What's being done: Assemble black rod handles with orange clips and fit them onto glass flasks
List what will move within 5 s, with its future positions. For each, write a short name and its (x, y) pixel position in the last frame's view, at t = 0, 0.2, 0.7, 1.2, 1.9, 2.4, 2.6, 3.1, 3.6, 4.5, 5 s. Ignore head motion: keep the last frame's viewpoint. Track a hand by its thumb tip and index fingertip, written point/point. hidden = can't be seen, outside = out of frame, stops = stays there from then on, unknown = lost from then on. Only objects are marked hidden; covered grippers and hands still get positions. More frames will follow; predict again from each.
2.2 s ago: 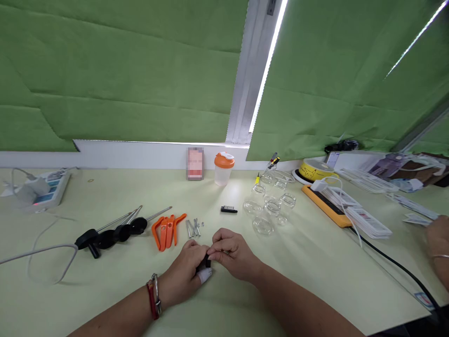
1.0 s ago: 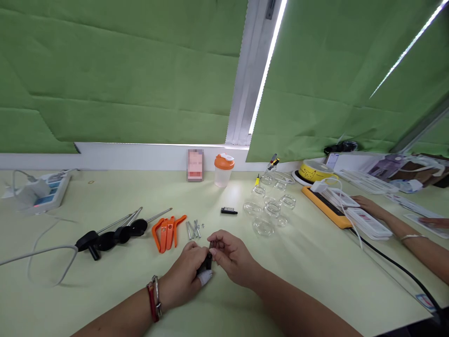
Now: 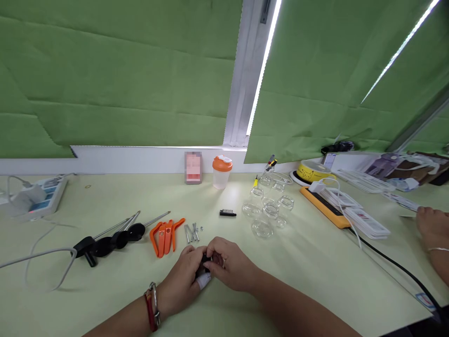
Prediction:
bunch of black plastic tubes: (202, 267) (194, 266) (199, 276) (200, 275) (195, 278) (203, 260) (200, 261) (197, 265) stops
black plastic spout tube: (228, 214) (228, 214) (228, 214) (225, 214) (216, 239) (213, 264) (211, 266) (209, 268) (209, 266) (209, 262) (208, 263)
small metal spring: (228, 211) (228, 211) (228, 211) (228, 211) (228, 211) (228, 211) (228, 211) hidden hidden (225, 240) (226, 242)
left hand: (208, 274)/(215, 264) (201, 277)/(206, 246) (207, 289)/(213, 252) (205, 287)/(214, 254) (198, 293)/(208, 254) (207, 264)/(215, 257) (208, 262)/(209, 265) (205, 263)/(208, 265) (205, 261)/(209, 262) (205, 266)/(210, 263) (206, 264)/(212, 263)
right hand: (211, 267)/(209, 262) (209, 259)/(211, 255) (203, 264)/(206, 258) (229, 227)/(225, 215) (222, 246)/(218, 238) (213, 273)/(213, 261) (213, 277)/(211, 265) (229, 216)/(219, 210) (227, 230)/(219, 228) (225, 238)/(223, 235) (227, 238)/(224, 234)

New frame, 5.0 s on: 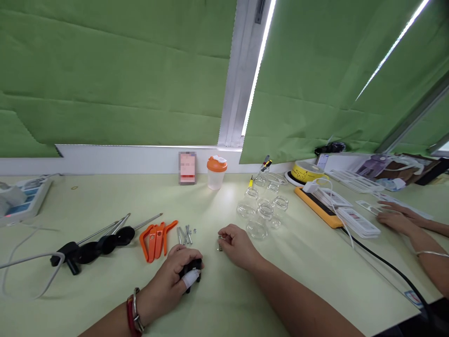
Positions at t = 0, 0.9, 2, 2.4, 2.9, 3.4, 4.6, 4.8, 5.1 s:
left hand: (198, 269)/(204, 267) (198, 272)/(205, 259) (199, 272)/(204, 269) (199, 271)/(206, 262) (198, 272)/(205, 262) (199, 271)/(206, 268) (199, 272)/(208, 261) (199, 272)/(207, 261) (197, 272)/(204, 259)
right hand: (221, 240)/(218, 237) (219, 251)/(216, 254) (206, 265)/(202, 265) (220, 239)/(216, 238) (220, 243)/(210, 234) (207, 262)/(200, 253) (207, 265)/(203, 259) (206, 266)/(202, 259) (207, 268)/(201, 269)

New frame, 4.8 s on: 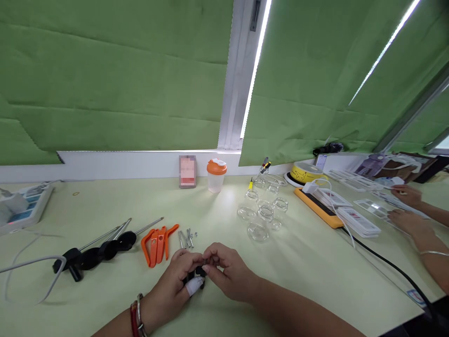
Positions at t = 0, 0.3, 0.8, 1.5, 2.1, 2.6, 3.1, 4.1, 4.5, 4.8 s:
bunch of black plastic tubes: (192, 275) (191, 275) (190, 272) (189, 273) (182, 288) (199, 283) (202, 283) (200, 272) (211, 251) (216, 238)
black plastic spout tube: (201, 276) (202, 278) (201, 278) (199, 282) (212, 276) (215, 276) (214, 280) hidden hidden hidden
left hand: (201, 276)/(209, 264) (199, 276)/(206, 263) (197, 271)/(202, 251) (197, 274)/(201, 249) (178, 316)/(196, 266) (193, 303)/(208, 257) (195, 300)/(209, 259) (183, 266)/(188, 237) (184, 268)/(190, 239) (187, 279)/(198, 250)
right hand: (208, 269)/(204, 262) (209, 272)/(203, 273) (204, 309)/(197, 269) (202, 294)/(197, 260) (215, 264)/(206, 267) (212, 262)/(209, 263) (209, 264)/(210, 260) outside/(179, 282) (214, 299)/(207, 254) (216, 272)/(213, 239)

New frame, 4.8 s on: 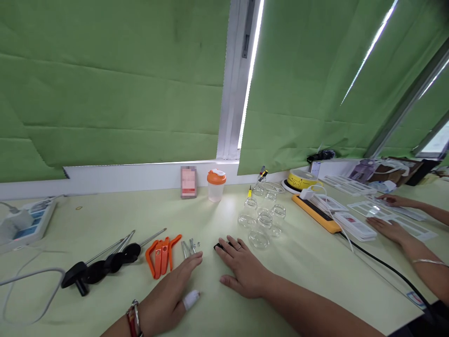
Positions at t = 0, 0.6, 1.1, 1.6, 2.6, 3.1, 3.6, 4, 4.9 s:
bunch of black plastic tubes: (220, 246) (219, 229) (229, 235) stops
orange lever clip: (172, 244) (172, 244) (172, 244) (172, 244) (182, 256) (188, 262) (208, 280) (207, 279) (226, 252)
black cap with metal rod: (131, 253) (131, 253) (131, 253) (131, 253) (137, 254) (136, 253) (138, 251) (140, 241) (182, 271)
left hand: (193, 289)/(202, 259) (206, 336)/(222, 284) outside/(221, 283) (170, 256)/(176, 236) (145, 254)/(141, 244) (140, 256)/(139, 243) (136, 256)/(139, 249) (138, 250)/(143, 232) (167, 283)/(185, 269)
right hand: (221, 281)/(216, 248) (218, 255)/(215, 231) (217, 279)/(209, 247) (217, 289)/(208, 253) unknown

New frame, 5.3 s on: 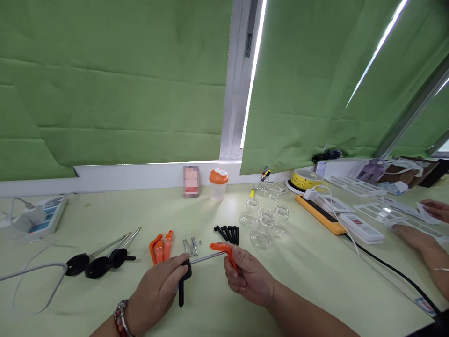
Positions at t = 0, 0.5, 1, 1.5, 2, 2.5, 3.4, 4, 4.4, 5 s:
orange lever clip: (227, 249) (229, 253) (218, 262) (217, 260) (212, 273) (209, 285) (204, 277) (177, 244) (179, 245) (192, 264)
black cap with metal rod: (185, 270) (187, 273) (192, 273) (192, 268) (194, 281) (196, 287) (190, 286) (166, 256) (167, 255) (187, 277)
left hand: (171, 278)/(188, 267) (175, 281)/(192, 270) (180, 280)/(194, 263) (196, 280)/(200, 252) (205, 298)/(205, 271) (206, 309)/(207, 275) (185, 265)/(202, 264) (162, 242)/(176, 238) (164, 242)/(177, 236) (183, 255)/(197, 258)
right hand: (232, 248)/(219, 246) (233, 247)/(213, 253) (222, 262)/(209, 263) (223, 261)/(209, 258) (221, 277)/(216, 277) (218, 295)/(219, 300) (219, 277)/(211, 283) (192, 260)/(191, 262) (191, 263)/(190, 265) (203, 283)/(191, 283)

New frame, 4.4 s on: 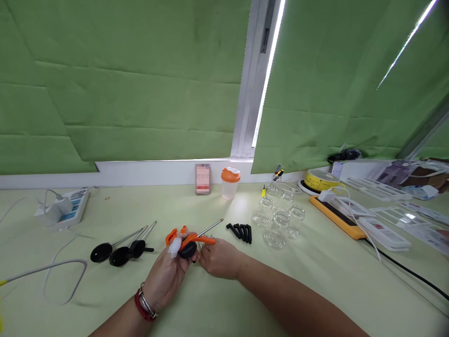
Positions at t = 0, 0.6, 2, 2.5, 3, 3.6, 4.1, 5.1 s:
black plastic spout tube: (234, 230) (234, 230) (234, 230) (234, 230) (234, 230) (232, 229) (231, 239) (217, 260)
orange lever clip: (197, 239) (210, 257) (213, 272) (209, 275) (209, 272) (197, 239) stops
black cap with metal rod: (187, 248) (206, 270) (216, 281) (215, 281) (205, 269) (194, 257) (189, 256) (190, 256)
left hand: (183, 236)/(194, 231) (201, 249)/(213, 253) (213, 260)/(224, 273) (209, 260)/(222, 258) (225, 293)/(230, 270) (201, 247)/(203, 249) (196, 243)/(199, 246) (206, 261)/(200, 249)
right hand: (205, 257)/(204, 260) (223, 277)/(211, 276) (217, 266)/(211, 273) (213, 297)/(205, 279) (215, 290)/(202, 287) (238, 233)/(233, 235) (234, 242)/(231, 243) (220, 265)/(210, 263)

